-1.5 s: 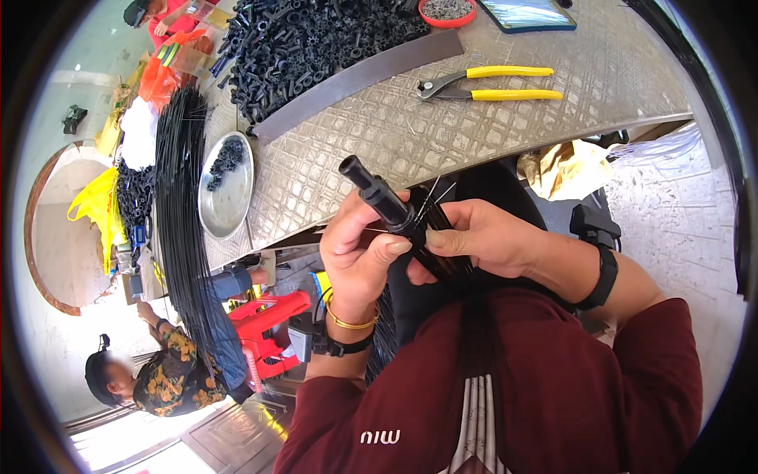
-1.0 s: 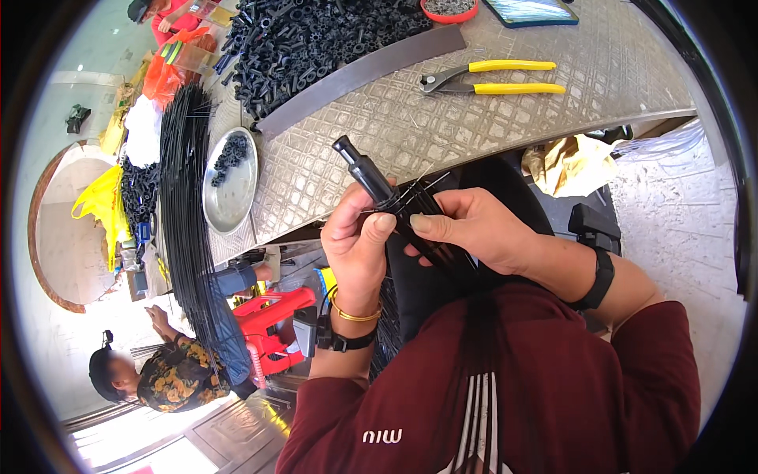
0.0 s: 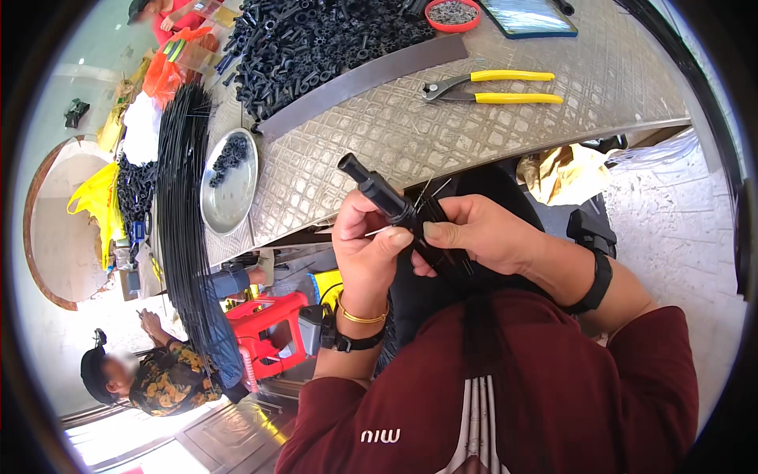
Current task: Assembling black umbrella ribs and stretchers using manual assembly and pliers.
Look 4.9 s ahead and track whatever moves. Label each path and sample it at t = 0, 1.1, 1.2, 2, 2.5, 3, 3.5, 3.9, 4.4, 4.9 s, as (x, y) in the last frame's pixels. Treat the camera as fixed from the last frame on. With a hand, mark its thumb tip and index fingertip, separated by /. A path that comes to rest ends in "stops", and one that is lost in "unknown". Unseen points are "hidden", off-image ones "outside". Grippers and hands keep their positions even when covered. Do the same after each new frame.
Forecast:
black umbrella rib assembly with wired hub: (415, 225) (423, 221) (425, 217) (397, 230) (390, 240) (385, 245) (377, 245) (379, 254) (364, 236) (362, 227)
left hand: (399, 237)/(392, 193) (406, 362)/(381, 311) (453, 380)/(462, 351) (405, 225)/(386, 211) (398, 254)/(378, 242) (394, 259)/(374, 242) (393, 256)/(367, 231) (389, 271)/(372, 234) (364, 246)/(351, 222) (336, 226)/(342, 201)
right hand: (422, 230)/(418, 241) (432, 221)/(402, 213) (432, 216)/(408, 210) (414, 245)/(400, 208) (415, 255)/(424, 250) (408, 268)/(416, 258) (395, 270)/(406, 265) (397, 277)/(408, 267) (379, 262)/(397, 252) (373, 251)/(391, 238)

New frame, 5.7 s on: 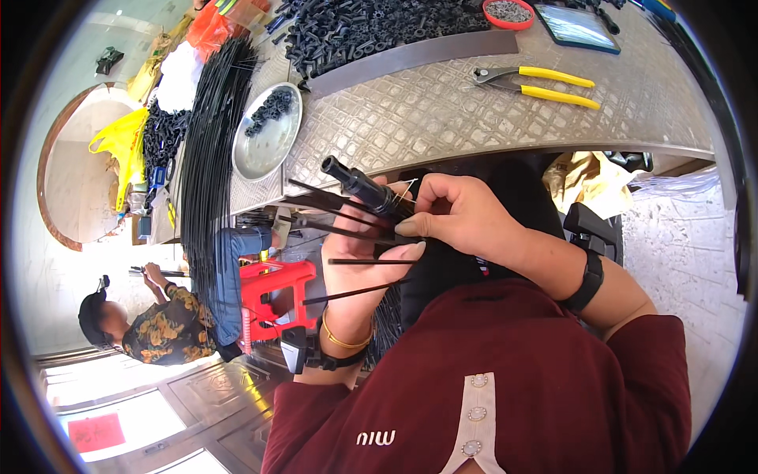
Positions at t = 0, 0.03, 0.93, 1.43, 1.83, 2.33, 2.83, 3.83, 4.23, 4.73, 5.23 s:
black umbrella rib assembly with wired hub: (394, 209) (393, 211) (372, 227) (368, 222) (362, 221) (364, 215) (357, 214) (398, 218) (393, 216) (431, 271) (344, 244)
yellow-handled pliers: (523, 81) (523, 81) (523, 81) (523, 81) (523, 81) (523, 81) (527, 79) (471, 161) (477, 175) (493, 171) (401, 211)
left hand: (417, 238)/(388, 183) (412, 236)/(385, 185) (393, 237)/(376, 204) (391, 233)/(375, 199) (383, 224)/(370, 201) (396, 217)/(370, 194) (385, 210)/(371, 202) (429, 223)/(409, 203) (427, 229)/(410, 208) (457, 292)/(451, 257) (377, 245)/(352, 233)
right hand: (404, 228)/(423, 223) (403, 230)/(423, 225) (410, 246)/(414, 239) (400, 237)/(412, 227) (390, 231)/(397, 220) (391, 224)/(403, 213) (527, 105)/(535, 81) (516, 133)/(483, 111) (536, 164)/(523, 143) (495, 145)/(489, 121) (403, 253)/(397, 237)

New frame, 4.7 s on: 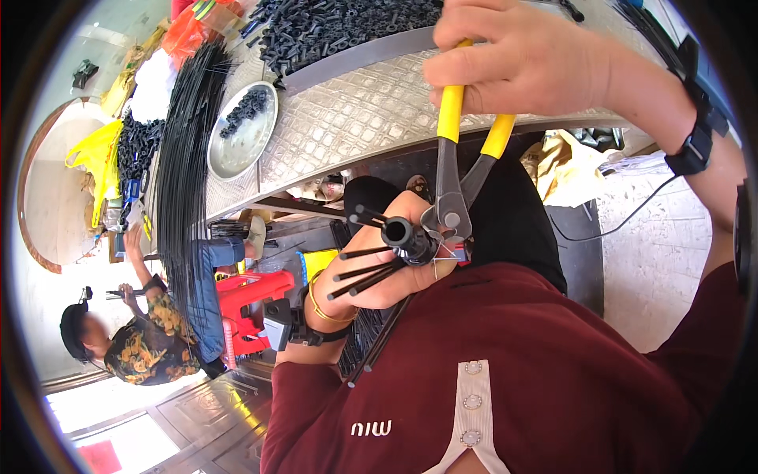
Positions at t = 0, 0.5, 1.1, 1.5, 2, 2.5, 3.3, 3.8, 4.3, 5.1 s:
black umbrella rib assembly with wired hub: (417, 248) (327, 230) (322, 235) (323, 228) (325, 228) (326, 229) (322, 261) (328, 261) (331, 263) (326, 247)
yellow-handled pliers: (470, 145) (376, 196) (359, 202) (365, 198) (367, 199) (366, 199) (359, 216) (356, 222) (359, 208) (358, 199)
left hand: (445, 266)/(436, 231) (360, 227)/(335, 216) (354, 231)/(333, 218) (358, 231)/(330, 212) (360, 233)/(334, 210) (362, 230)/(335, 213) (360, 276)/(331, 246) (367, 278)/(329, 246) (369, 277)/(333, 248) (364, 265)/(331, 231)
right hand: (471, 117)/(464, 94) (386, 236)/(379, 221) (360, 243)/(367, 234) (364, 237)/(371, 228) (365, 239)/(377, 233) (363, 242)/(373, 234) (368, 256)/(365, 241) (369, 260)/(351, 233) (369, 257)/(354, 249) (365, 244)/(352, 232)

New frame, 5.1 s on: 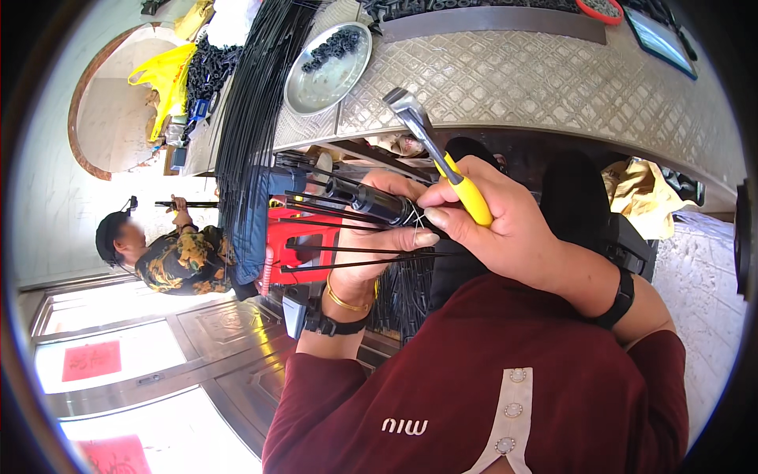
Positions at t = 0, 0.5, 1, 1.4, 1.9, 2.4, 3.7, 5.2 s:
black umbrella rib assembly with wired hub: (398, 211) (387, 196) (376, 181) (378, 192) (384, 206) (387, 209) (405, 208) (438, 160)
yellow-handled pliers: (451, 173) (445, 151) (436, 142) (426, 172) (431, 192) (433, 183) (463, 184) (474, 113)
left hand: (433, 241)/(407, 195) (416, 227)/(399, 182) (401, 201)/(395, 167) (406, 219)/(401, 182) (412, 240)/(393, 192) (420, 243)/(409, 203) (456, 232)/(435, 213) (478, 164)/(459, 156)
right hand: (441, 220)/(431, 204) (435, 205)/(425, 190) (427, 183)/(423, 167) (428, 205)/(428, 186) (436, 221)/(431, 194) (434, 225)/(432, 198) (454, 223)/(449, 206) (472, 155)/(470, 126)

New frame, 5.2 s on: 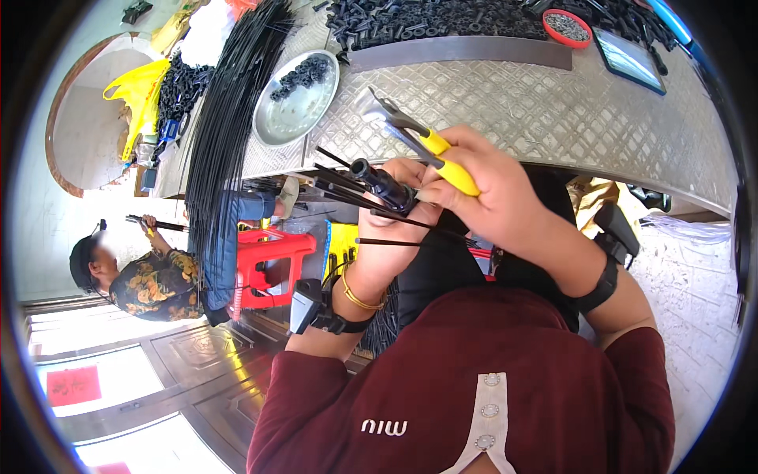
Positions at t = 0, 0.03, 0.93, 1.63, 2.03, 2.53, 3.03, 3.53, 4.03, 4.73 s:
black umbrella rib assembly with wired hub: (400, 199) (399, 199) (407, 209) (382, 234) (379, 242) (380, 246) (374, 251) (371, 253) (342, 232) (343, 233)
yellow-handled pliers: (435, 154) (438, 151) (500, 172) (448, 207) (444, 203) (430, 207) (419, 219) (428, 214) (408, 207) (397, 219)
left hand: (439, 199)/(421, 193) (439, 199)/(419, 192) (462, 217)/(425, 203) (436, 258)/(401, 216) (434, 268)/(400, 224) (439, 277)/(404, 240) (430, 286)/(399, 251) (428, 275)/(397, 248) (365, 262)/(365, 224) (388, 264)/(360, 222)
right hand: (432, 196)/(431, 166) (433, 192)/(431, 159) (503, 210)/(493, 185) (426, 249)/(415, 228) (422, 247)/(414, 227) (416, 251)/(423, 228) (415, 260)/(415, 235) (417, 257)/(419, 248) (405, 240)/(402, 233) (389, 259)/(396, 229)

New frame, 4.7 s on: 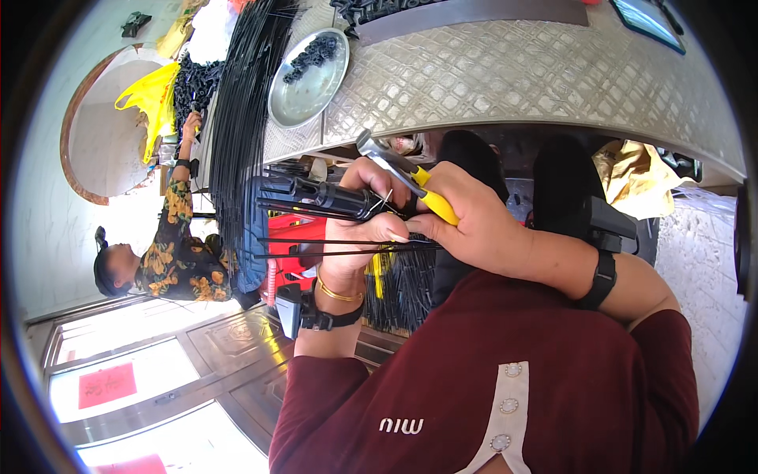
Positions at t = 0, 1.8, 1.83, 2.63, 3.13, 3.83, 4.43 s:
black umbrella rib assembly with wired hub: (364, 205) (362, 203) (362, 203) (365, 189) (370, 188) (360, 190) (362, 195)
yellow-handled pliers: (420, 187) (400, 173) (399, 173) (405, 163) (408, 165) (408, 163) (406, 173)
left hand: (411, 234)/(381, 192) (404, 217)/(391, 190) (405, 216)/(391, 188) (402, 204)/(390, 161) (403, 198)/(390, 171) (395, 207)/(385, 183) (397, 218)/(387, 181)
right hand: (415, 230)/(421, 198) (399, 216)/(402, 195) (398, 215)/(402, 194) (401, 194)/(384, 180) (400, 202)/(398, 189) (403, 204)/(408, 191) (402, 213)/(411, 212)

